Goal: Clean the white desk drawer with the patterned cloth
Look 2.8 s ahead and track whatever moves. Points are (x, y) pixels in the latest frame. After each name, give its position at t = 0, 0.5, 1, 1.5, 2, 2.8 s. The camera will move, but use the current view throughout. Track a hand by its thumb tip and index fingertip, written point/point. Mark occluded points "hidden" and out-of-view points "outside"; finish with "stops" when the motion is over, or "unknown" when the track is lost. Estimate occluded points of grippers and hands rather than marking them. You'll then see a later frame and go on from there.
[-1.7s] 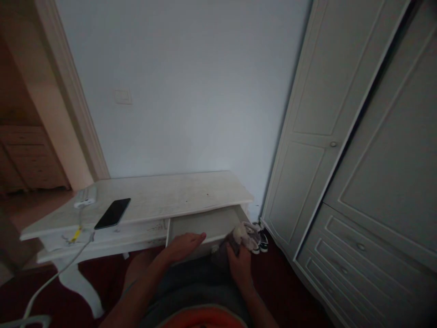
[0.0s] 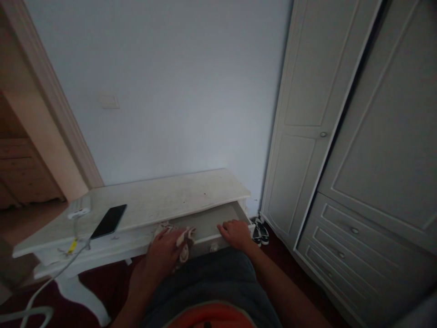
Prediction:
brown and cream patterned cloth: (175, 241) (189, 243) (187, 257) (167, 245) (182, 250) (179, 266)
left hand: (185, 242)/(189, 231) (194, 260)/(205, 252) (191, 268)/(205, 260) (165, 239)/(168, 235) (189, 262)/(200, 253) (184, 273)/(198, 262)

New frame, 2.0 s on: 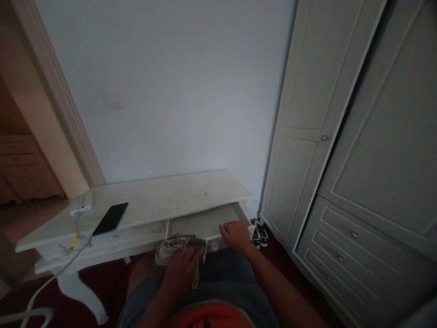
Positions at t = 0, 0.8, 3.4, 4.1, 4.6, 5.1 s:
brown and cream patterned cloth: (181, 250) (178, 266) (182, 260) (171, 256) (169, 258) (170, 260)
white desk drawer: (206, 231) (204, 231) (210, 240) stops
left hand: (188, 262)/(199, 253) (182, 273)/(197, 262) (194, 259)/(190, 256) (172, 257)/(170, 244) (160, 236)/(158, 237) (177, 234)/(177, 234)
right hand: (220, 225)/(225, 233) (220, 226)/(225, 233) (226, 265)/(235, 258) stops

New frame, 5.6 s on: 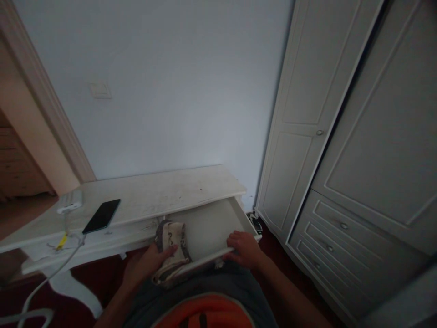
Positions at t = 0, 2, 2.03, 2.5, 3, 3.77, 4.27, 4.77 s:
brown and cream patterned cloth: (172, 251) (178, 250) (179, 252) (184, 235) (190, 237) (190, 220) (218, 216) (229, 234)
left hand: (172, 243)/(166, 240) (180, 240)/(185, 234) (179, 243)/(185, 237) (184, 231)/(193, 224) (184, 236)/(190, 223) (188, 225)/(187, 219) (222, 219)/(218, 210) (232, 235)/(238, 228)

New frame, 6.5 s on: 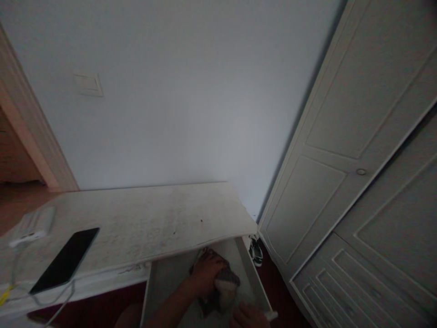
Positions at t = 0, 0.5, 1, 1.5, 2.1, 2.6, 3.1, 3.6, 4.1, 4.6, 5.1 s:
brown and cream patterned cloth: (218, 281) (188, 309) (187, 303) (181, 295) (211, 256) (180, 288) (194, 264) (214, 277) (171, 275) (200, 290) (205, 253)
left hand: (219, 288)/(229, 268) (181, 312)/(198, 293) (171, 306)/(194, 277) (171, 304)/(182, 273) (182, 324)/(188, 317) (180, 323)/outside (184, 323)/outside outside outside outside outside
right hand: (225, 322)/(231, 321) outside/(233, 327) outside/(231, 324) (168, 327)/(168, 292) (218, 253)/(216, 237) (185, 309)/(171, 286) (189, 262)/(193, 242) (218, 283)/(213, 262) (159, 289)/(171, 253) (209, 304)/(202, 279) (205, 245)/(212, 236)

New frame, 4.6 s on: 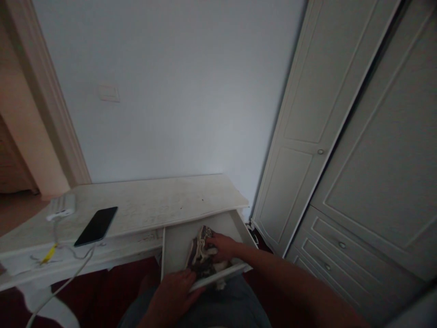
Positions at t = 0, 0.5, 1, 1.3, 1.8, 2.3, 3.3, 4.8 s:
brown and cream patterned cloth: (205, 254) (207, 229) (183, 250) (208, 252) (215, 238) (209, 227) (190, 260) (185, 261)
right hand: (213, 263)/(206, 247) (207, 222)/(212, 216) (182, 267)/(178, 254) (214, 257)/(209, 245) (212, 259)/(215, 228) (206, 227)/(211, 213) (200, 273)/(186, 262) (190, 274)/(182, 272)

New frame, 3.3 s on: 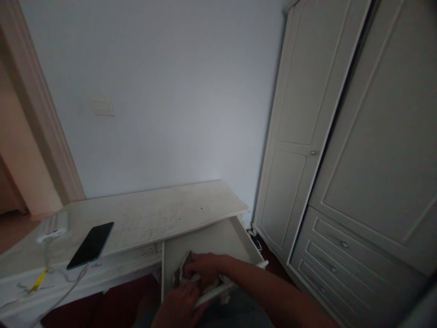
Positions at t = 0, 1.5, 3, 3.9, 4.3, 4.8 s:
brown and cream patterned cloth: (192, 273) (187, 275) (183, 268) (216, 242) (181, 257) (241, 247)
right hand: (202, 287)/(188, 276) (192, 289)/(183, 288) (181, 285)/(174, 278) (218, 247)/(212, 232) (185, 265)/(181, 251) (251, 244)/(245, 231)

